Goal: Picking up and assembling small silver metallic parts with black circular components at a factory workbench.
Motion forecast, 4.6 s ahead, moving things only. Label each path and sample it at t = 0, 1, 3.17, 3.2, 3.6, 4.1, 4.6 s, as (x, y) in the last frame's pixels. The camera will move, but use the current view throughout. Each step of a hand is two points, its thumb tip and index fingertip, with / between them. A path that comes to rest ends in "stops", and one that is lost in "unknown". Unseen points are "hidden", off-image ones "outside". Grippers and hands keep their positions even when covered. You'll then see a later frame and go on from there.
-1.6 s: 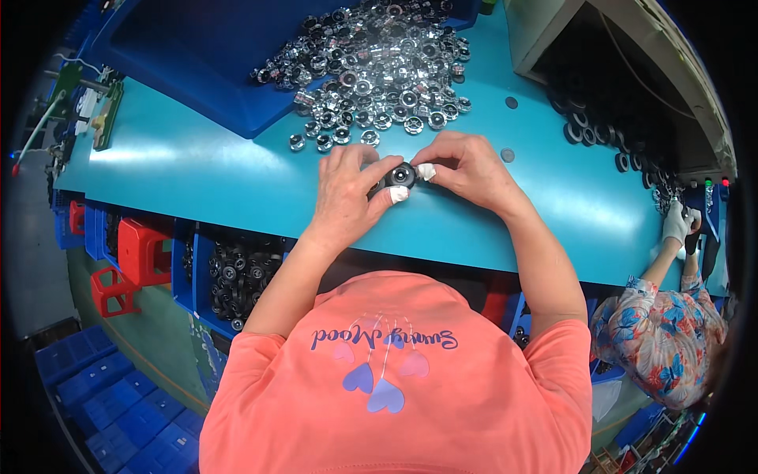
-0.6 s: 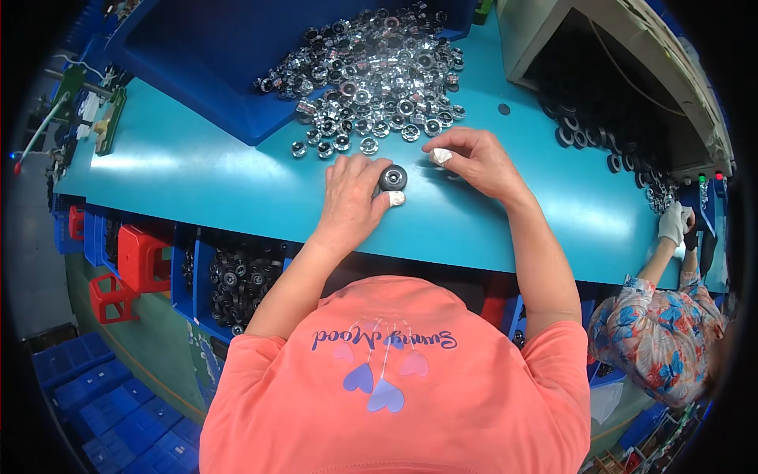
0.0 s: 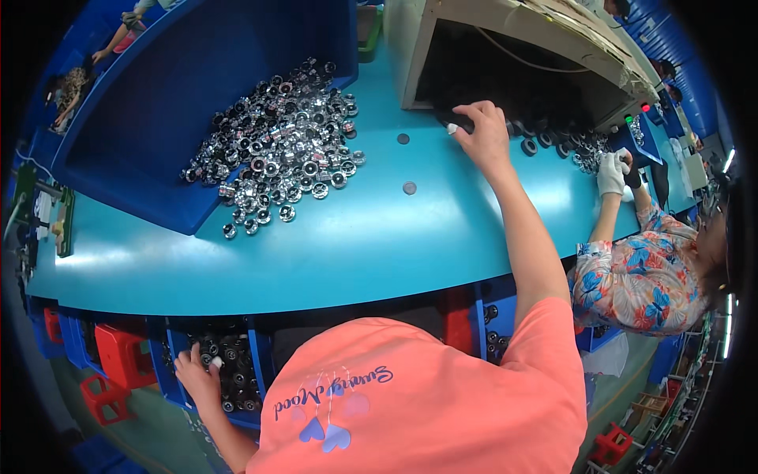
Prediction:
black rubber tire: (462, 122) (347, 175) (341, 180) stops
left hand: (206, 363)/(194, 343) (333, 180)/(349, 160) (349, 200)/(342, 163) (349, 199)/(342, 163) (349, 198)/(343, 160) (344, 194)/(338, 156) (348, 199)/(343, 160)
right hand: (454, 128)/(455, 113) (367, 189)/(358, 161) (362, 183)/(356, 161) (363, 183)/(356, 161) (364, 185)/(357, 165) (374, 164)/(361, 157) (362, 185)/(362, 172)

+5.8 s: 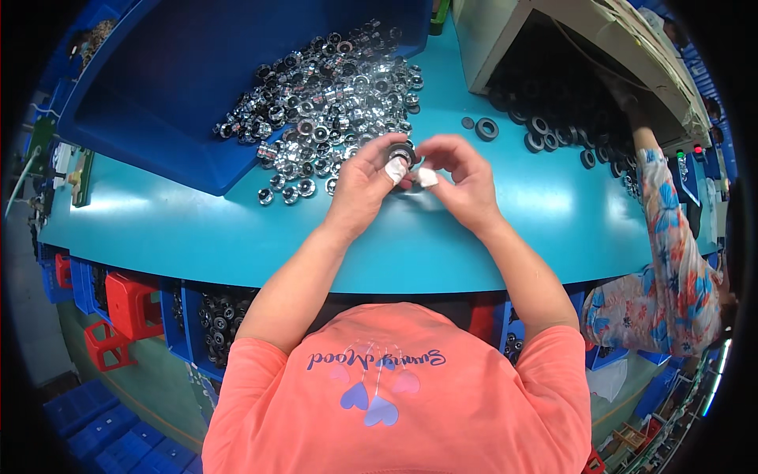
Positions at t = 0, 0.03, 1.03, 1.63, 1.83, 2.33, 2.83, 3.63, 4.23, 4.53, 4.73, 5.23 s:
black rubber tire: (400, 155) (399, 155) (400, 164) (397, 165) (401, 161) (411, 166) (407, 162) (408, 164) (401, 168) (401, 168) (401, 167) (405, 173)
silver wheel hub: (400, 158) (399, 157) (401, 167) (399, 167) (404, 167) (414, 166) (409, 161) (412, 163) (408, 166) (401, 166) (401, 164) (408, 172)
left hand: (405, 166)/(407, 140) (405, 165)/(406, 139) (404, 165)/(408, 149) (400, 164)/(406, 151) (405, 171)/(408, 140) (420, 185)/(417, 143) (420, 182)/(416, 144) (420, 186)/(414, 146) (417, 185)/(408, 148) (411, 186)/(403, 151) (412, 185)/(402, 150) (400, 182)/(406, 150)
right hand: (420, 177)/(421, 155) (421, 174)/(424, 148) (415, 176)/(409, 159) (418, 183)/(407, 160) (421, 170)/(407, 153) (418, 173)/(411, 156) (430, 158)/(411, 155) (425, 160)/(410, 156) (422, 162)/(410, 153) (420, 164)/(405, 159) (421, 161)/(405, 159) (418, 179)/(407, 165)

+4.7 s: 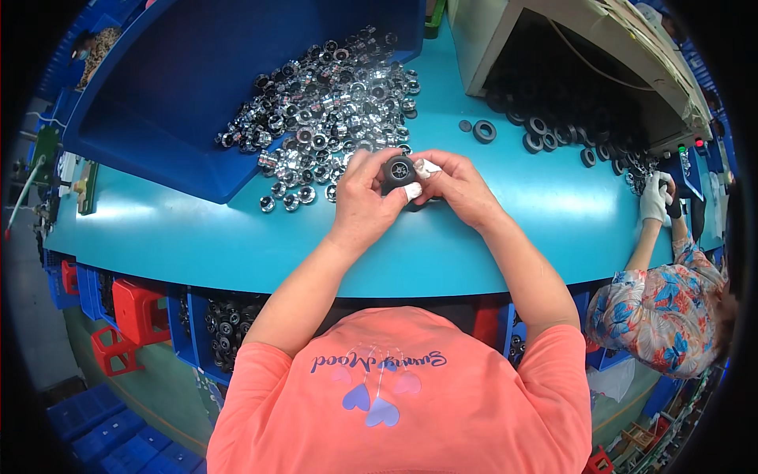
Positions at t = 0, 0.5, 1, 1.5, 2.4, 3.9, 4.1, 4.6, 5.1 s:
black rubber tire: (399, 172) (403, 178) (400, 171) (204, 302) hidden hidden hidden hidden hidden
silver wheel hub: (399, 169) (406, 177) (400, 171) (205, 300) hidden hidden hidden hidden hidden
black rubber tire: (484, 132) (484, 132) (484, 132) (484, 132) (387, 153) (382, 159) stops
left hand: (410, 190)/(399, 155) (398, 187)/(403, 155) (411, 187)/(400, 155) (216, 308)/(198, 293) (357, 139)/(392, 125) (351, 144)/(377, 147) (351, 144)/(377, 147) (351, 143)/(374, 149) (351, 144)/(380, 141)
right hand: (418, 165)/(403, 164) (416, 183)/(405, 170) (423, 173)/(404, 165) (501, 156)/(501, 135) (414, 159)/(410, 134) (419, 147)/(410, 126) (417, 147)/(412, 128) (423, 141)/(416, 136) (429, 141)/(413, 127)

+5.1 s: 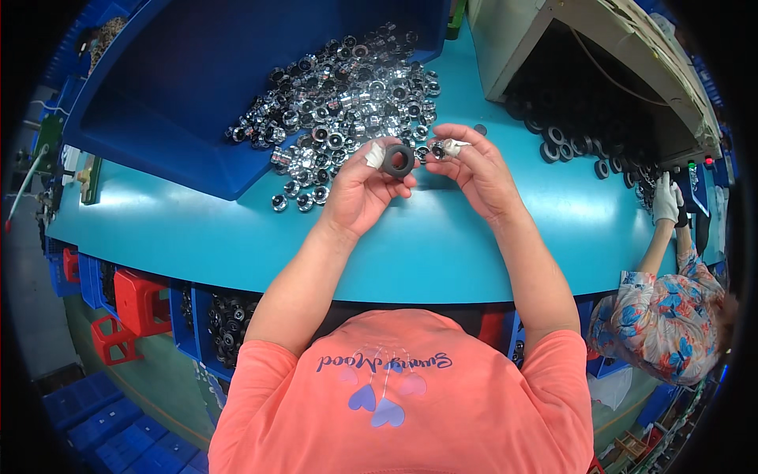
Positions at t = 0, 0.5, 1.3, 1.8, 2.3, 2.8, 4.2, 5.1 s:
silver wheel hub: (437, 150) (437, 152) (425, 167) (432, 156) (432, 157) hidden (429, 156) (422, 155)
left hand: (371, 145)/(400, 143) (377, 146)/(403, 137) (407, 178)/(396, 131) (406, 185)/(401, 130) (413, 184)/(405, 136) (407, 182)/(414, 143) (381, 154)/(397, 149) (390, 151)/(412, 140)
right hand: (451, 146)/(434, 131) (449, 145)/(432, 133) (434, 171)/(416, 156) (436, 159)/(425, 143) (435, 159)/(425, 144) (418, 177)/(416, 165) (424, 176)/(420, 145) (424, 173)/(431, 155)

